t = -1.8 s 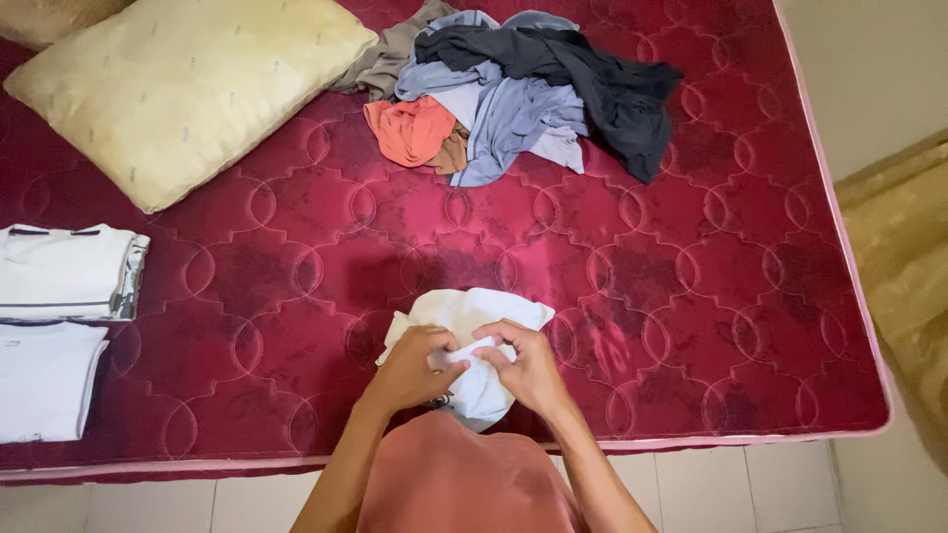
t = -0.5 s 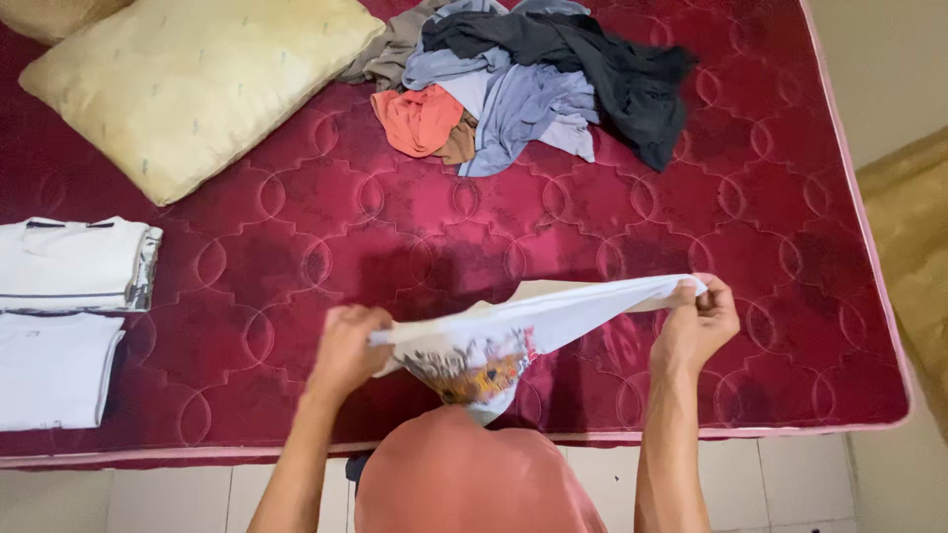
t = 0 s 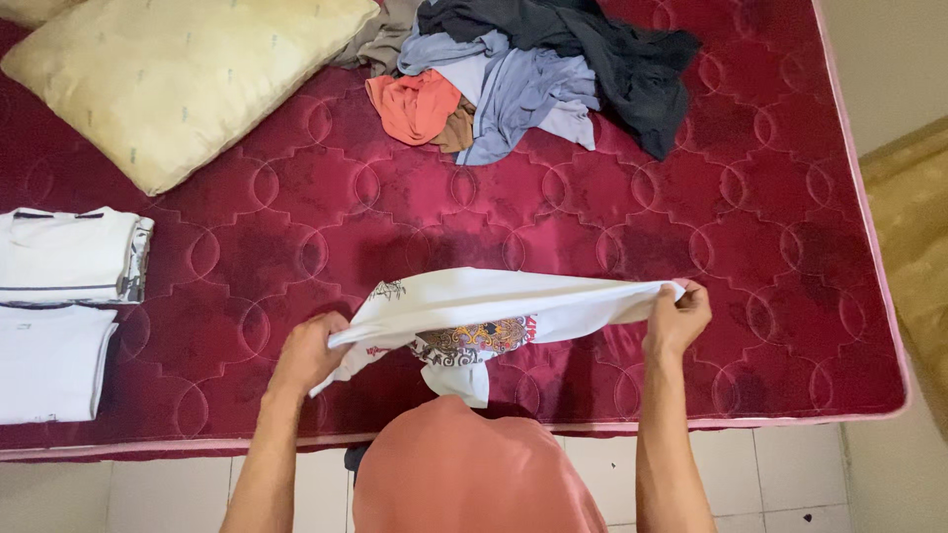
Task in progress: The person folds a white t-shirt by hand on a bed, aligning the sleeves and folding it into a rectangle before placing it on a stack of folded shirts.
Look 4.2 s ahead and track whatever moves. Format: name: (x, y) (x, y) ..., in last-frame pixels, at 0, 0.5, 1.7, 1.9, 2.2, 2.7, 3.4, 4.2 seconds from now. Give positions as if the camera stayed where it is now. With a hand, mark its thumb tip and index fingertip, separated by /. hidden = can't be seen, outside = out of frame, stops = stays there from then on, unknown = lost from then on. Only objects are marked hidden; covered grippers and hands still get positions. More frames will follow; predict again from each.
white printed t-shirt: (481, 318) (467, 320) (465, 322) (467, 325) (462, 288) (421, 159) (458, 274) (452, 307)
left hand: (347, 343)/(345, 334) (417, 343)/(412, 324) (341, 362)/(342, 325) (321, 329)/(303, 339) (323, 230)/(344, 245) (260, 167)/(221, 139) (326, 378)/(322, 376) (309, 393)/(289, 399)
right hand: (669, 286)/(674, 281) (511, 327)/(499, 320) (608, 304)/(614, 292) (617, 291)/(630, 287) (617, 239)/(617, 244) (703, 186)/(704, 202) (595, 358)/(618, 354) (600, 369)/(614, 373)

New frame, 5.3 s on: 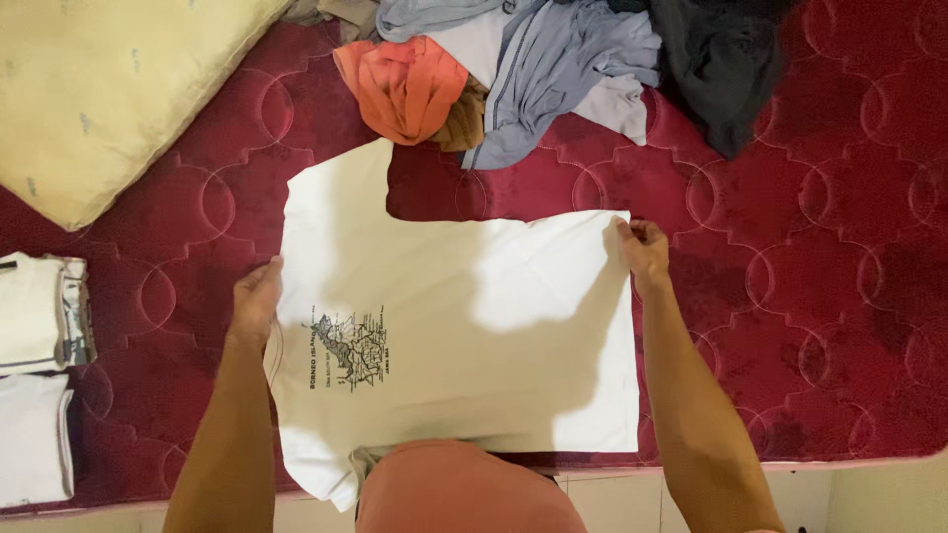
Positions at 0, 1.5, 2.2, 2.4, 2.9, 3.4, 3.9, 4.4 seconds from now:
white printed t-shirt: (456, 333) (454, 305) (455, 310) (456, 308) (455, 301) (460, 291) stops
left hand: (277, 260)/(286, 268) (284, 211)/(287, 223) (281, 289)/(268, 301) (275, 316)/(273, 325) (297, 368)/(286, 372) (322, 411)/(320, 416) (280, 403)/(290, 429) (282, 404)/(280, 438)
right hand: (620, 221)/(623, 226) (626, 201)/(631, 217) (612, 263)/(623, 270) (613, 289)/(637, 286) (617, 359)/(631, 354) (620, 383)/(643, 368) (657, 390)/(651, 393) (632, 391)/(635, 393)

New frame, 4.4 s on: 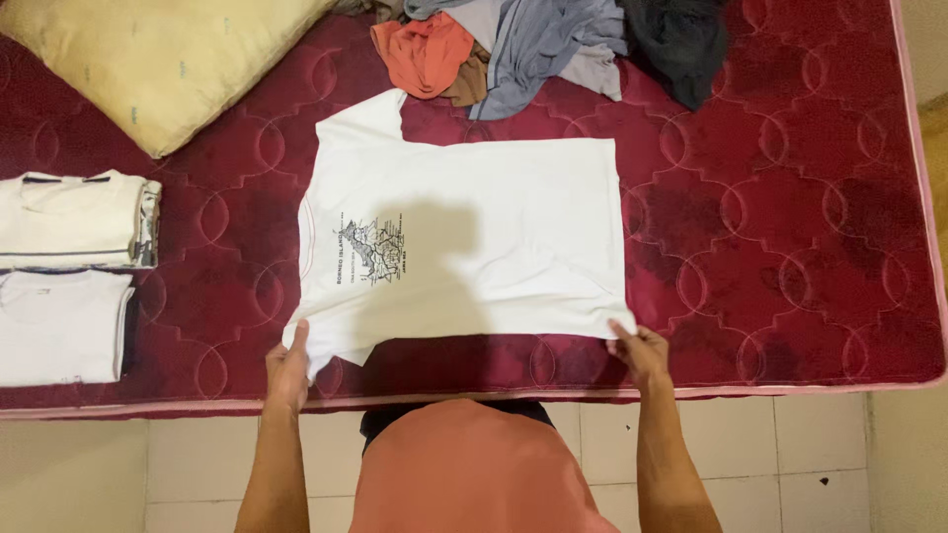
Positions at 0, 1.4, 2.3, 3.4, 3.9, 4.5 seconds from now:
white printed t-shirt: (462, 240) (461, 91) (461, 236) (463, 264) stops
left hand: (304, 323)/(299, 354) (180, 64)/(231, 56) (313, 334)/(312, 346) (431, 300)/(417, 272) (382, 289)/(355, 263) (380, 208)/(350, 187)
right hand: (615, 325)/(618, 329) (736, 89)/(735, 80) (623, 311)/(620, 305) (444, 304)/(444, 271) (609, 238)/(637, 229) (560, 203)/(569, 182)

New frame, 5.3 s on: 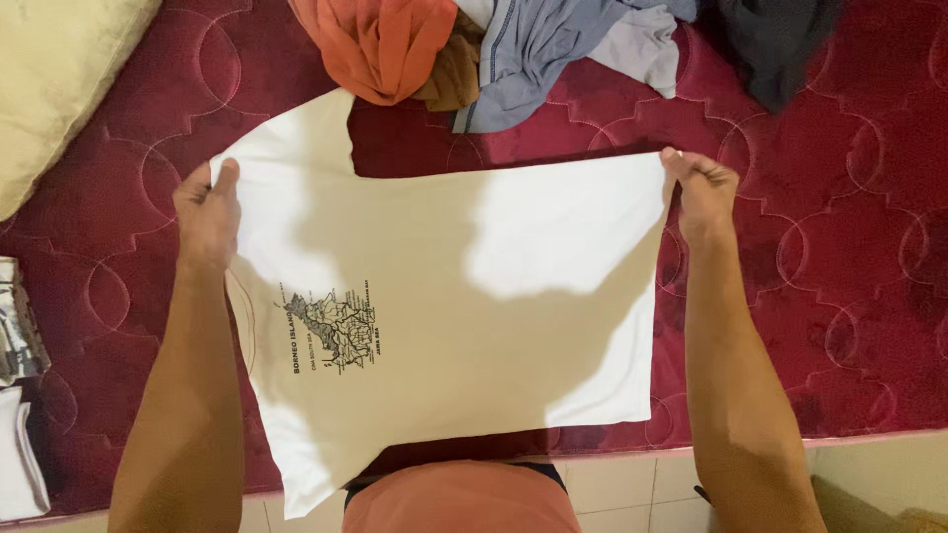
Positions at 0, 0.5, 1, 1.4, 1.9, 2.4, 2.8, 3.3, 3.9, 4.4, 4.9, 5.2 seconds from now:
white printed t-shirt: (444, 303) (446, 297) (451, 293) (447, 295) (454, 285) (462, 275) (460, 285) (471, 316) (463, 308) (465, 318) (474, 289) (476, 291)
left hand: (239, 162)/(252, 167) (254, 187)/(243, 207) (259, 236)/(251, 237) (242, 264)/(235, 275) (260, 349)/(264, 356) (299, 406)/(303, 408) (316, 450)/(317, 451) (317, 506)/(323, 490) (313, 503)/(308, 495) (401, 497)/(378, 471) (396, 446)/(382, 407) (330, 457)/(328, 430)
right hand: (661, 153)/(665, 160) (651, 168)/(668, 162) (647, 200)/(672, 190) (654, 243)/(662, 244) (645, 314)/(650, 320) (650, 361)/(656, 361) (657, 382)/(671, 390) (478, 454)/(469, 443) (395, 509)/(389, 490) (522, 450)/(522, 428) (621, 408)/(612, 377) (664, 403)/(656, 385)

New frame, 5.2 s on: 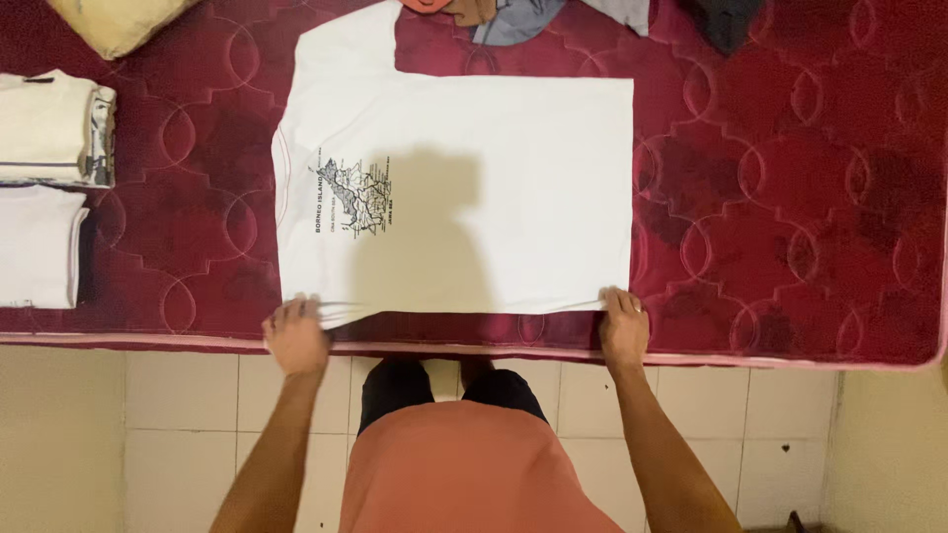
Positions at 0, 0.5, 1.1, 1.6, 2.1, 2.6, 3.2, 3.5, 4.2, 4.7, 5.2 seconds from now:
white printed t-shirt: (455, 195) (453, 200) (454, 188) (453, 187) (453, 185) (457, 184) (457, 188) (460, 188) (443, 181) (439, 183) (453, 185)
left hand: (311, 327)/(314, 299) (294, 360)/(309, 317) (270, 272)/(275, 263) (281, 226)/(283, 213) (287, 207)/(283, 188) (304, 266)/(295, 254) (311, 237)/(301, 233) (343, 230)/(337, 217) (340, 219)/(345, 218) (293, 230)/(290, 218) (299, 243)/(302, 248)
right hand: (613, 309)/(605, 291) (625, 315)/(615, 302) (629, 286)/(627, 280) (622, 250)/(620, 245) (630, 235)/(627, 231) (614, 259)/(628, 258) (611, 261)/(616, 250) (482, 252)/(481, 251) (343, 222)/(341, 216) (349, 236)/(348, 232) (364, 251)/(364, 243)

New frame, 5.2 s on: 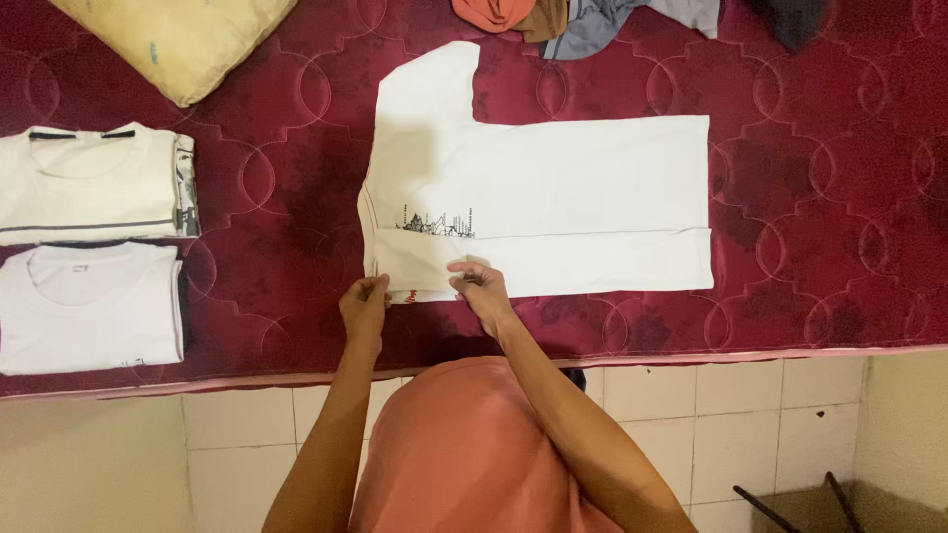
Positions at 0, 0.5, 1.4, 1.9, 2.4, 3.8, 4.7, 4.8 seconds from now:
left hand: (385, 278)/(386, 282) (391, 275)/(376, 265) (417, 258)/(420, 263) (389, 279)/(380, 273) (386, 285)/(374, 279) (378, 268)/(361, 260) (379, 308)/(365, 289) (384, 305)/(371, 290)
right hand: (451, 281)/(448, 272) (455, 282)/(453, 277) (457, 268)/(456, 264) (455, 283)/(455, 280) (460, 286)/(466, 284) (545, 281)/(557, 252) (702, 282)/(709, 284) (700, 281)/(705, 283)

